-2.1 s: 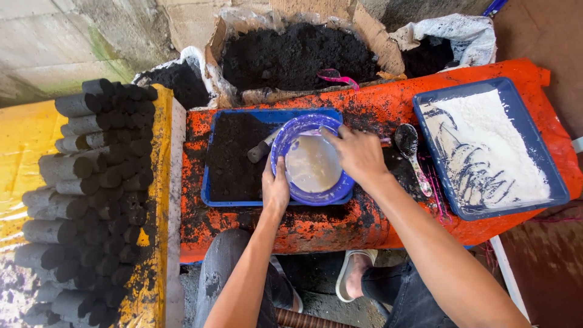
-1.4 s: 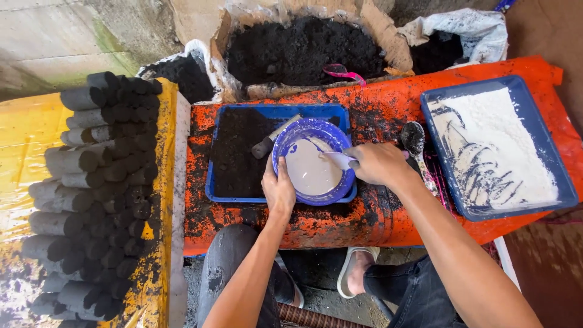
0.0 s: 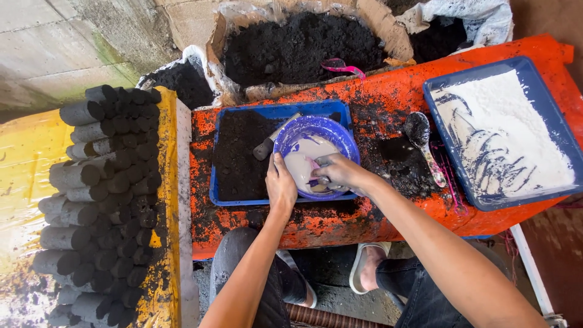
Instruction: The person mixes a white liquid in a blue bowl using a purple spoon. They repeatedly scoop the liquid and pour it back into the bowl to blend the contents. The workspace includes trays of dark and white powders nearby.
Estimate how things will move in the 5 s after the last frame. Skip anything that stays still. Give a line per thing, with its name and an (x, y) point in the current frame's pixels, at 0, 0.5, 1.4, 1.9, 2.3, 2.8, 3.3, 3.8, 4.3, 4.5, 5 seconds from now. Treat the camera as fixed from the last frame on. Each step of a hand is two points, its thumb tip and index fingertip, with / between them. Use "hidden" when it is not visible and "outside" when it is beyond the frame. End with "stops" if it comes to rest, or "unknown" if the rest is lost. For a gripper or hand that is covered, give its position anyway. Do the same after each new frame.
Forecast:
round blue plastic bowl: (316, 158) (307, 147) (311, 150) (309, 149) (309, 148) (310, 149) (317, 153) (314, 156) (314, 157) (315, 157) (304, 139)
light purple plastic spoon: (321, 169) (334, 133) (330, 127) (324, 127) (315, 147) (339, 126) (338, 140) (323, 157) (322, 167) (321, 169) (333, 151)
left hand: (276, 152)/(276, 151) (265, 154)/(270, 155) (269, 153)/(270, 156) (275, 151)/(269, 158) (273, 151)/(267, 157) (274, 151)/(269, 156) (294, 156)/(278, 150) (281, 157)/(272, 154) (279, 156)/(274, 153) (279, 156)/(274, 152) (271, 148)/(265, 148)
right hand: (315, 170)/(311, 167) (334, 139)/(336, 127) (346, 132)/(335, 123) (345, 138)/(331, 130) (337, 153)/(322, 150) (351, 136)/(340, 125) (343, 149)/(340, 139) (330, 170)/(330, 167) (334, 182)/(336, 181) (336, 186)/(337, 186) (339, 163)/(340, 158)

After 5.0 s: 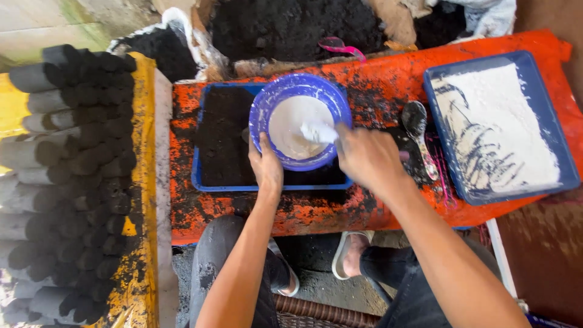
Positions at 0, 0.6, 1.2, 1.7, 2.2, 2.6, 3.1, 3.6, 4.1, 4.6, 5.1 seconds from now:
round blue plastic bowl: (301, 122) (311, 137) (318, 138) (320, 134) (315, 136) (323, 136) (316, 138) (312, 140) (312, 144) stops
light purple plastic spoon: (333, 137) (341, 126) (331, 134) (311, 150) (341, 128) (317, 127) (316, 154) (330, 120) (343, 141) (334, 156) (317, 165)
left hand: (265, 130)/(257, 129) (278, 137)/(270, 125) (280, 138)/(273, 128) (280, 137)/(272, 135) (282, 138)/(271, 126) (289, 136)/(278, 130) (282, 135)/(273, 130) (282, 140)/(271, 126) (277, 141)/(271, 129) (273, 141)/(269, 128) (275, 141)/(265, 136)
right hand: (340, 150)/(340, 145) (342, 128)/(347, 126) (330, 134)/(334, 127) (319, 154)/(313, 145) (340, 134)/(347, 132) (312, 135)/(318, 133) (320, 156)/(319, 150) (338, 123)/(326, 110) (349, 147)/(343, 137) (336, 162)/(333, 153) (314, 173)/(312, 167)

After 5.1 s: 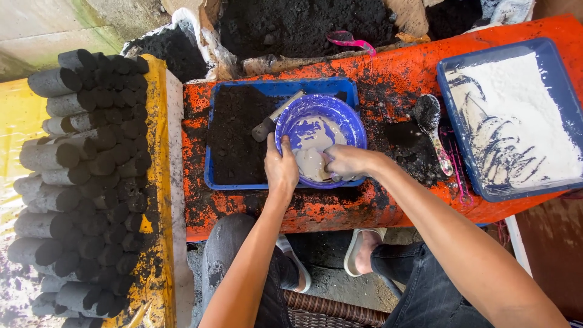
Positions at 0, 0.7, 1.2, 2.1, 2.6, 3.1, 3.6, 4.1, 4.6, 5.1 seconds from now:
light purple plastic spoon: (328, 162) (337, 163) (345, 125) (349, 98) (347, 94) (351, 91) (353, 89) (357, 90) stops
right hand: (325, 170)/(323, 164) (322, 160)/(314, 153) (352, 126)/(347, 109) (357, 101)/(357, 102) (357, 95)/(354, 93) (361, 94)/(358, 88) (364, 93)/(361, 88) (366, 92)/(363, 89) (370, 91)/(371, 86) (365, 90)/(369, 86)

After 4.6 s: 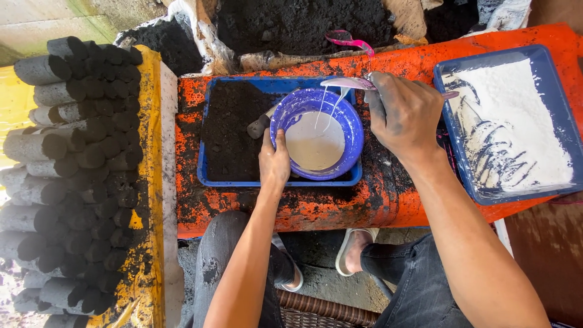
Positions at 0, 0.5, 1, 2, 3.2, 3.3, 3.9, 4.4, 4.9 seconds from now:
light purple plastic spoon: (362, 85) (360, 86) (358, 88) (360, 93) (360, 100) (362, 103) (355, 106) (361, 104) (359, 100)
right hand: (369, 89)/(371, 84) (365, 88)/(369, 84) (365, 93)/(368, 85) (364, 106)/(366, 92) (369, 110)/(363, 97) (369, 110)/(362, 97) (350, 104)/(359, 94) (354, 119)/(363, 103) (344, 113)/(364, 91)

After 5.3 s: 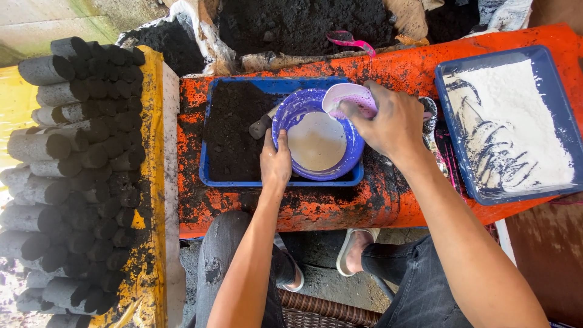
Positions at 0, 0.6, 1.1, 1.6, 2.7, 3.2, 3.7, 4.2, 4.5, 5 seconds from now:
light purple plastic spoon: (361, 102) (362, 99) (356, 103) (351, 117) (345, 133) (335, 124) (327, 118) (321, 145) (321, 157) (343, 122)
right hand: (342, 106)/(365, 96) (333, 106)/(365, 90) (336, 115)/(361, 93) (344, 140)/(353, 107) (350, 150)/(343, 121) (344, 141)/(341, 122) (339, 130)/(329, 115) (330, 157)/(322, 148) (334, 170)/(325, 163) (358, 135)/(347, 124)

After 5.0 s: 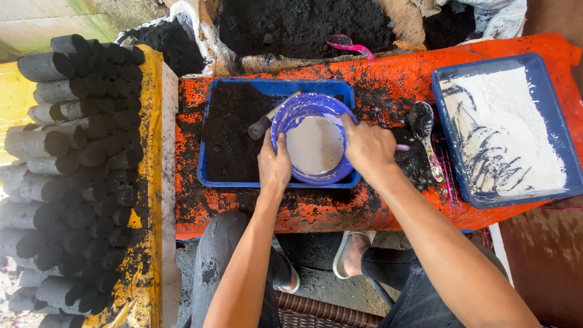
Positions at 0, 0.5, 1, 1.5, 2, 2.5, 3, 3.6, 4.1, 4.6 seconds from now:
light purple plastic spoon: (343, 124) (322, 176) (324, 145) (316, 168) (330, 147) (311, 132) (303, 131) (324, 140) (332, 143) (336, 145)
right hand: (357, 137)/(347, 126) (326, 190)/(319, 181) (335, 161)/(328, 147) (328, 177)/(323, 169) (337, 147)/(335, 144) (317, 136)/(312, 127) (316, 135)/(306, 127) (335, 141)/(326, 137) (342, 144)/(337, 146) (344, 150)/(346, 156)

